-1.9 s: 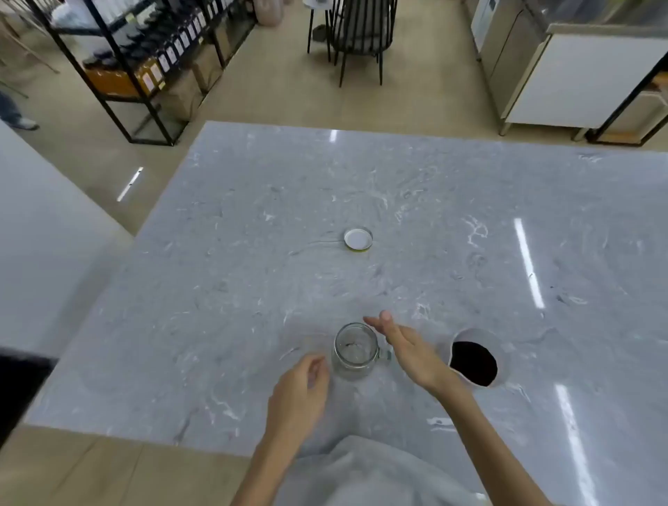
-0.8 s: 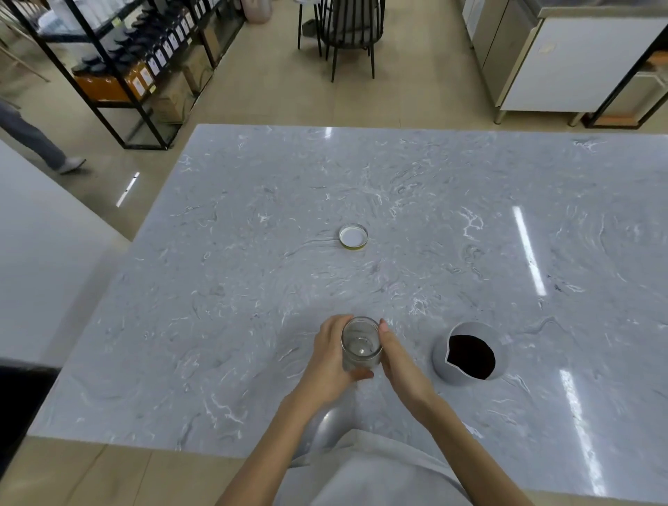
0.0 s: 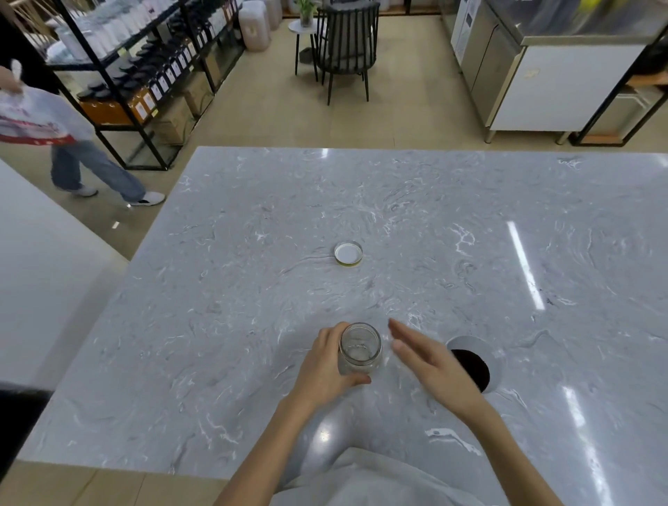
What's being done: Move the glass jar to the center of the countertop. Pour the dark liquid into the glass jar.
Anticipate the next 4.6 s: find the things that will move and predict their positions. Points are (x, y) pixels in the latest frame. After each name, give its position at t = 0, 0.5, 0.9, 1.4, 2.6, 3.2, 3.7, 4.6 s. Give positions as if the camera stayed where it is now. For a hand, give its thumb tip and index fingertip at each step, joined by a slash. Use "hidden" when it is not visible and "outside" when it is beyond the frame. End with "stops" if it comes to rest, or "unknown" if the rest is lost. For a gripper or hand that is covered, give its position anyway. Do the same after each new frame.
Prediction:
clear glass jar with handle: (359, 349) (360, 350) (360, 350) (360, 350) (368, 343) (388, 298) (466, 188) (560, 118)
translucent plastic measuring cup: (473, 364) (456, 367) (461, 334) (448, 334) (432, 357) (466, 294) (566, 189) outside
left hand: (372, 382)/(354, 326) (372, 380)/(350, 324) (375, 381)/(354, 325) (377, 383)/(359, 326) (383, 375)/(361, 322) (407, 331)/(388, 276) (486, 236)/(455, 147) (594, 161)/(545, 76)
right hand: (391, 344)/(389, 318) (444, 392)/(455, 329) (443, 355)/(462, 301) (432, 356)/(452, 300) (424, 387)/(444, 314) (471, 318)/(483, 259) (581, 209)/(578, 127) outside

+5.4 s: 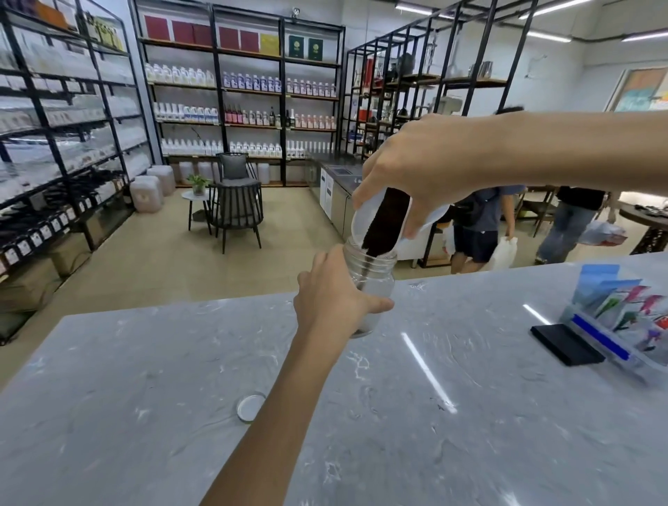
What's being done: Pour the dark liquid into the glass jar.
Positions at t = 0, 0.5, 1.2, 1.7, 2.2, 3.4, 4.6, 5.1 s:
clear glass jar with handle: (368, 289) (372, 287) (372, 288) (372, 287) (372, 282) (379, 274) (381, 276) (387, 277)
translucent plastic measuring cup: (394, 214) (391, 205) (387, 206) (386, 205) (384, 197) (390, 179) (392, 177) (403, 181)
left hand: (398, 299)/(353, 259) (404, 299)/(357, 258) (403, 299)/(354, 256) (404, 299)/(355, 257) (404, 293)/(359, 253) (413, 284)/(364, 244) (414, 285)/(368, 247) (423, 285)/(374, 247)
right hand: (399, 247)/(351, 212) (401, 246)/(345, 213) (398, 245)/(335, 220) (401, 240)/(342, 219) (402, 227)/(340, 208) (406, 210)/(353, 199) (401, 184)/(359, 198) (411, 186)/(370, 196)

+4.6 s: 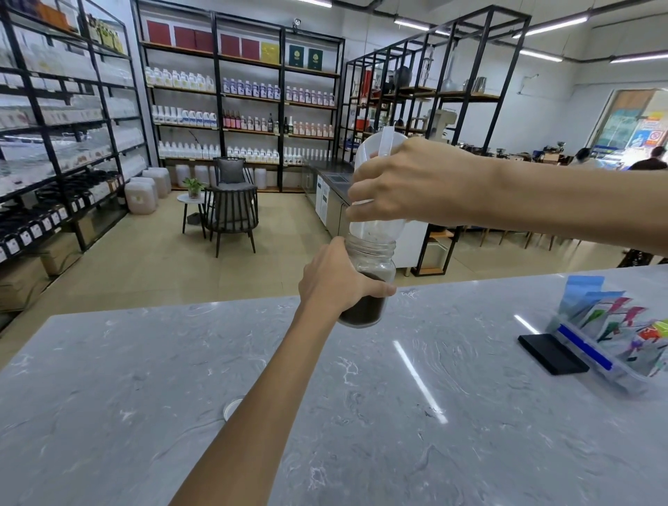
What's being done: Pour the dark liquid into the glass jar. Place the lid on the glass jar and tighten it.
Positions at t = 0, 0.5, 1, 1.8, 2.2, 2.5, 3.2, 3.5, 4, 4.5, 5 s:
clear glass jar with handle: (367, 280) (374, 282) (378, 284) (370, 280) (367, 282) (355, 297) (261, 407) outside outside outside outside
translucent plastic measuring cup: (379, 185) (390, 188) (401, 187) (395, 174) (392, 185) (383, 220) (363, 380) (353, 475) outside (335, 480) (335, 480)
left hand: (400, 289)/(356, 252) (408, 289)/(362, 252) (411, 293)/(371, 258) (403, 291)/(364, 255) (400, 291)/(360, 257) (384, 309)/(351, 268) (289, 443)/(268, 383) outside/(251, 482) outside outside outside/(214, 500)
right hand: (388, 191)/(348, 204) (397, 193)/(358, 202) (399, 199)/(363, 205) (390, 195)/(351, 200) (393, 199)/(347, 203) (393, 247)/(354, 185) (364, 395)/(371, 338) outside/(360, 440) outside/(353, 477) outside/(359, 468) outside/(350, 460)

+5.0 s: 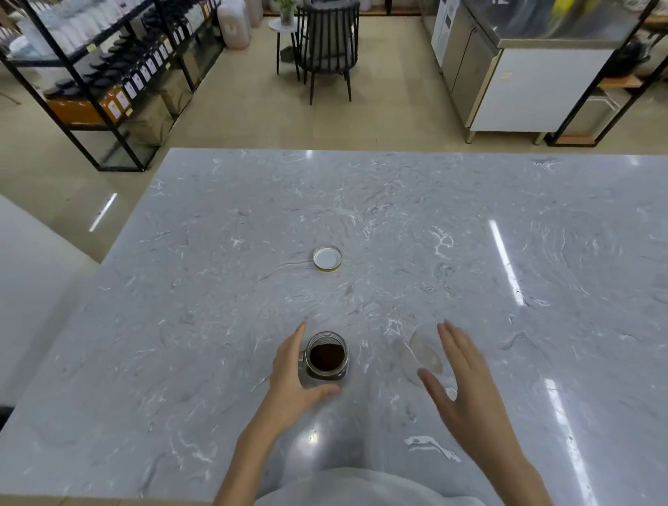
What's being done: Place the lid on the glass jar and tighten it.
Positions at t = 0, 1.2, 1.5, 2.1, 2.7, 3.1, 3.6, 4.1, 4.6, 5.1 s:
clear glass jar with handle: (326, 357) (324, 351) (328, 343) (331, 340) (331, 337) (331, 336) (327, 337) (324, 344) stops
gold metal jar lid with white inside: (327, 258) (327, 258) (324, 256) (338, 245) (370, 310) (378, 314) (348, 318) (323, 334) stops
left hand: (341, 388)/(305, 323) (340, 370)/(316, 329) (346, 366)/(321, 320) (344, 362)/(323, 319) (348, 360)/(339, 319) (348, 359)/(329, 315) stops
right hand: (416, 376)/(436, 328) (346, 301)/(330, 310) (319, 262)/(330, 242) (337, 235)/(332, 242) (382, 298)/(366, 291) (388, 300)/(368, 297) (329, 337)/(333, 302) (318, 353)/(301, 318) (319, 353)/(303, 318) (312, 352)/(317, 307)

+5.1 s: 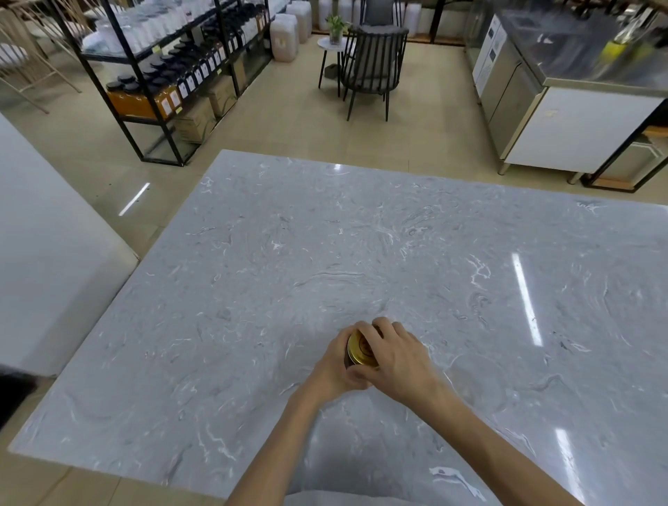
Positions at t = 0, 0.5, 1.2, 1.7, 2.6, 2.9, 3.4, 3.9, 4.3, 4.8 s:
clear glass jar with handle: (358, 356) (363, 357) (356, 362) hidden hidden hidden hidden (353, 359) (367, 361) (368, 338)
translucent plastic measuring cup: (474, 381) (474, 381) (474, 381) (474, 381) (474, 381) (474, 381) (474, 381) (474, 381) (474, 381) (454, 335)
gold metal jar lid with white inside: (365, 347) (368, 348) (363, 350) (362, 357) (359, 367) (367, 367) (366, 353) (360, 348) (372, 351) (373, 326)
left hand: (377, 381)/(370, 330) (388, 381)/(371, 329) (378, 376)/(375, 334) (361, 368)/(361, 358) (357, 382)/(362, 353) (366, 376)/(359, 360) (378, 374)/(382, 346) (378, 391)/(338, 337) (385, 393)/(362, 337) (378, 365)/(365, 316)
right hand: (349, 365)/(357, 321) (361, 344)/(380, 306) (349, 360)/(340, 346) (350, 367)/(348, 362) (340, 362)/(341, 358) (347, 364)/(348, 359) (347, 351)/(349, 342) (353, 368)/(350, 324) (437, 387)/(476, 337) (426, 345)/(450, 307)

